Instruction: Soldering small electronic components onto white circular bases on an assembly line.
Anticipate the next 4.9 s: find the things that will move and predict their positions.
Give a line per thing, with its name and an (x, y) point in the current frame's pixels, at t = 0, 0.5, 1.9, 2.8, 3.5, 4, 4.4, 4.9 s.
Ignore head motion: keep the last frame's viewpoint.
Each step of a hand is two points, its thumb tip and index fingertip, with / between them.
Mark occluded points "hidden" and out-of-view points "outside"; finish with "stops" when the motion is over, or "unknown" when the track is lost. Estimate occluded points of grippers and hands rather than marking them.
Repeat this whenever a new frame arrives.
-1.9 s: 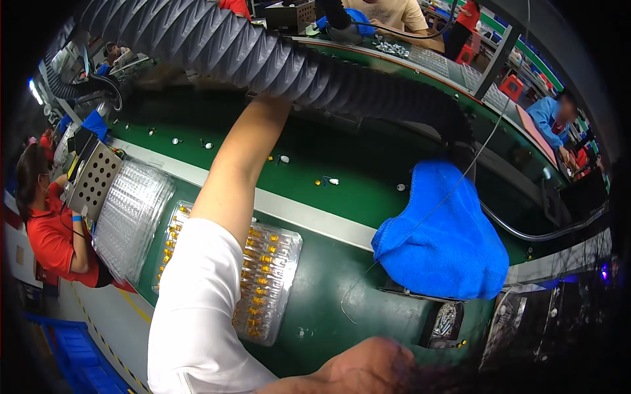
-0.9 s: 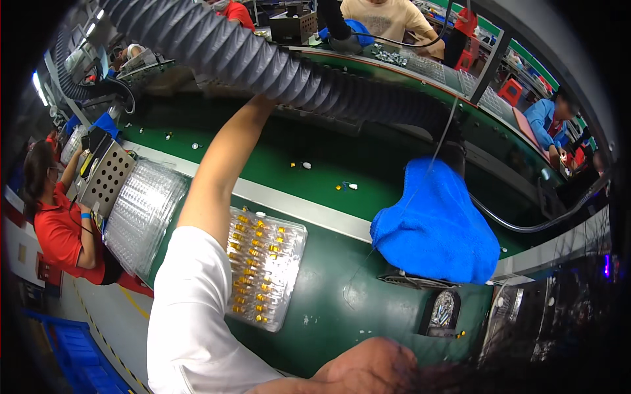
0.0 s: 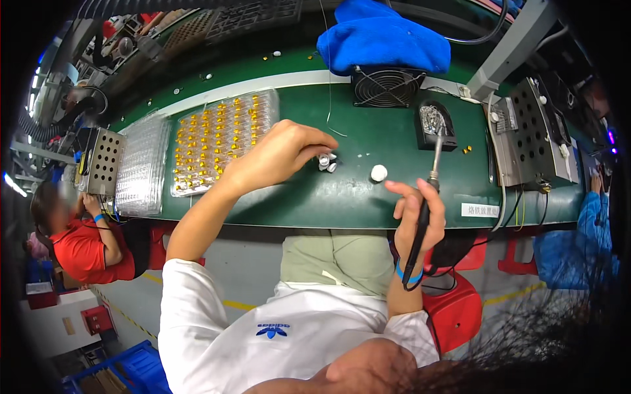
black-handled soldering iron: (428, 202) (423, 201) (405, 195) (412, 224) (405, 228) stops
small yellow button cell: hidden hidden (251, 106) (368, 166) (370, 175) stops
left hand: (324, 155)/(330, 147) (360, 170)/(365, 163) (244, 115)/(249, 104) (363, 170)/(370, 160) (366, 179)/(372, 168) stops
right hand: (412, 197)/(421, 180) (406, 194)/(414, 178) (388, 191)/(391, 177) (400, 230)/(417, 206) (389, 224)/(407, 212) stops

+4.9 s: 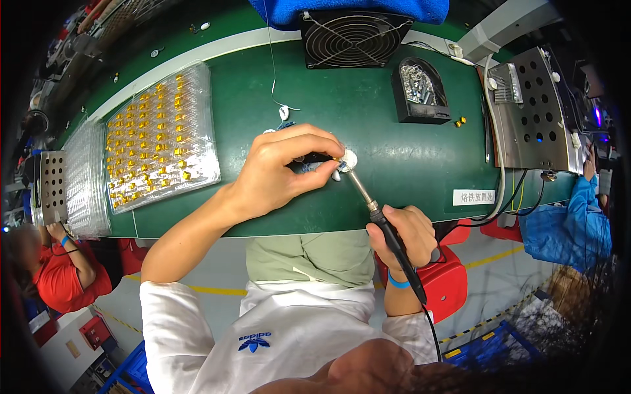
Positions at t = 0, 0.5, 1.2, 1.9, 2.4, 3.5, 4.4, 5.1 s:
black-handled soldering iron: (385, 227) (387, 223) (390, 197) (405, 190) (371, 182) (399, 190) (384, 225) (383, 226)
white shell with wired circuit board: (337, 173) (338, 170) (255, 14) (255, 14) (255, 14) hidden hidden hidden
white shell with wired circuit board: hidden hidden hidden (306, 118) (333, 167) stops
small yellow button cell: (336, 159) (337, 156) (211, 17) hidden hidden hidden hidden hidden
small yellow button cell: hidden hidden hidden hidden hidden (249, 107) (347, 156) (347, 156)
left hand: (330, 166)/(338, 153) (330, 161)/(340, 148) (199, 24)/(201, 12) (287, 124)/(295, 114) (320, 169)/(332, 161) (235, 116)/(242, 103) (335, 158)/(343, 151) (337, 158)/(346, 151)
right hand: (365, 222)/(387, 206) (370, 223)/(392, 204) (373, 197)/(391, 175) (377, 181)/(383, 177) (353, 180)/(353, 177) (367, 194)/(384, 172) (365, 219)/(386, 205) (365, 219)/(385, 204)

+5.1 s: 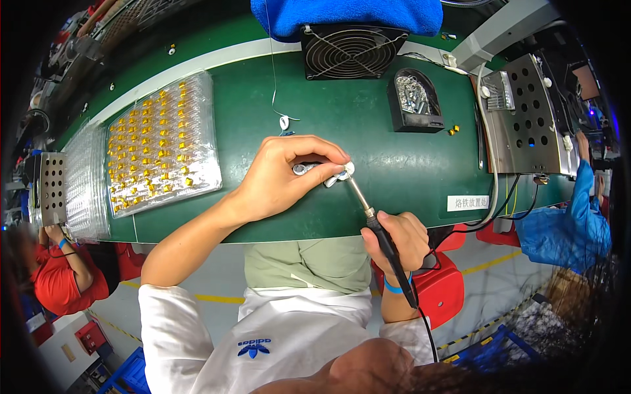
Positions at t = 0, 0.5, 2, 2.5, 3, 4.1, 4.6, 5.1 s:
black-handled soldering iron: (380, 232) (385, 233) (403, 216) (388, 208) (392, 213) (401, 208) (379, 191) (387, 188)
white shell with wired circuit board: (332, 180) (335, 180) (320, 166) (183, 44) (243, 20) stops
white shell with wired circuit board: (265, 149) (265, 149) (265, 149) (265, 149) (281, 147) (347, 186) (338, 184) (336, 184)
small yellow button cell: (345, 165) (345, 165) (313, 144) (186, 40) (242, 15) stops
left hand: (335, 167)/(344, 160) (334, 170)/(343, 160) (298, 141)/(308, 128) (190, 54)/(196, 44) (282, 159)/(300, 137) (330, 171)/(339, 151) (314, 160)/(326, 142) (163, 143)/(161, 127)
right hand: (362, 226)/(382, 212) (367, 231)/(389, 214) (388, 213)/(408, 192) (368, 210)/(392, 181) (371, 213)/(394, 182) (378, 203)/(403, 174) (358, 187)/(354, 175) (361, 187)/(367, 171)

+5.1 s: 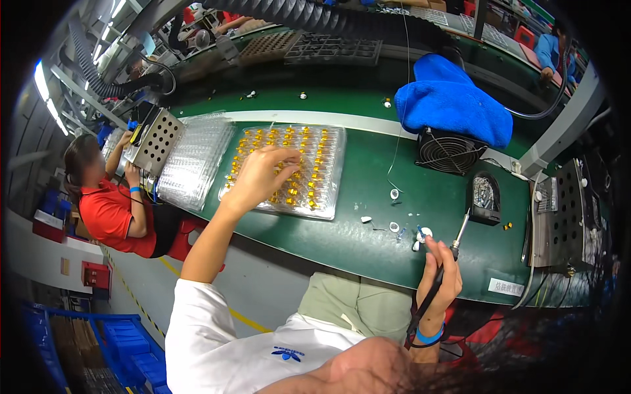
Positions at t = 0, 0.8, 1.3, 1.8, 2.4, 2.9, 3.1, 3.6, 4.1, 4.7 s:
black-handled soldering iron: (450, 258) (447, 292) (437, 290) stops
small yellow button cell: (299, 162) (416, 218) (418, 234) (419, 235) (420, 236) (420, 236) (420, 236) (422, 235) stops
left hand: (293, 167)/(297, 154) (409, 222)/(418, 214) (411, 236)/(421, 228) stops
right hand: (431, 254)/(440, 241) (432, 298)/(457, 268) (426, 284)/(443, 274) stops

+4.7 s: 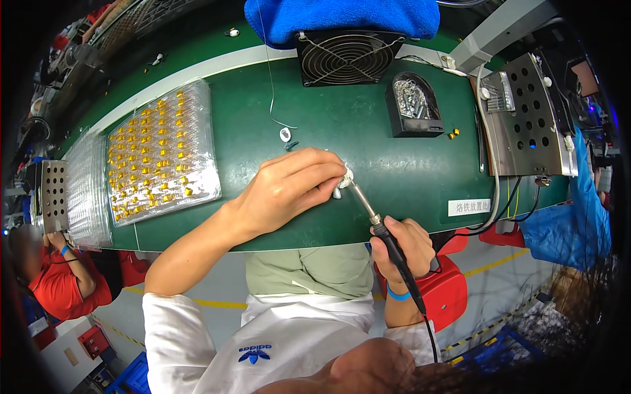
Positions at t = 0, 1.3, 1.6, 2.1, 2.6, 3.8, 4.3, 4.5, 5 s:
black-handled soldering iron: (385, 238) (392, 203) (393, 209) (368, 206) (376, 199) (389, 238) (382, 241) stops
white shell with wired circuit board: (337, 192) (180, 43) hidden hidden hidden hidden hidden hidden hidden
white shell with wired circuit board: hidden hidden (282, 140) (333, 187) (329, 188) stops
small yellow button cell: (343, 174) (185, 39) hidden hidden hidden hidden hidden hidden hidden
small yellow button cell: hidden hidden hidden hidden (162, 103) (329, 173) (333, 179) stops
left hand: (332, 181)/(340, 170) (182, 47)/(185, 40) (268, 142)/(269, 130) (314, 194)/(326, 182) (162, 112)/(164, 98) (320, 179)/(327, 165) unknown
right hand: (368, 238)/(387, 219) (373, 200)/(391, 177) (371, 205)/(375, 190) (352, 201)/(348, 193) (354, 198)/(354, 185) (371, 238)/(389, 216) unknown

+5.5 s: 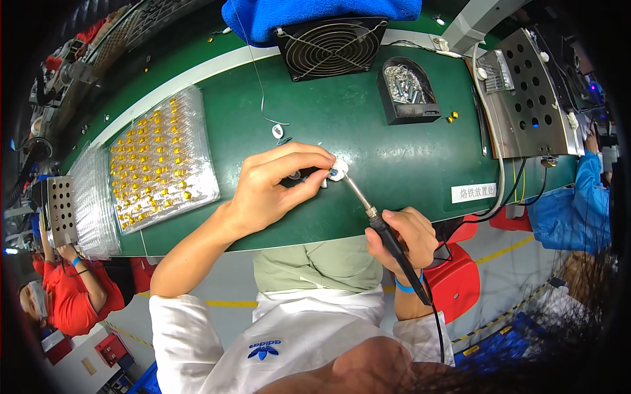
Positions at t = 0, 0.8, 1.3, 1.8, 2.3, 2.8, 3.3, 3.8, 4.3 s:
black-handled soldering iron: (384, 231) (379, 232) (383, 233) (422, 171) (397, 180) (392, 190) (403, 195) (375, 191) (384, 187)
white shell with wired circuit board: (325, 182) (327, 182) (328, 182) (325, 181) (141, 61) hidden hidden hidden hidden
white shell with wired circuit board: hidden hidden hidden hidden hidden (137, 82) (327, 183) (334, 180) (328, 179)
small yellow button cell: (330, 169) (333, 168) (335, 167) (324, 169) (144, 61) hidden hidden hidden hidden
right hand: (366, 226)/(386, 210) (361, 227)/(381, 211) (364, 228)/(384, 211) (417, 154)/(427, 125) (378, 177)/(394, 150) (376, 185)/(393, 160) (381, 191)/(380, 179) (356, 188)/(349, 182) (358, 187)/(359, 173)

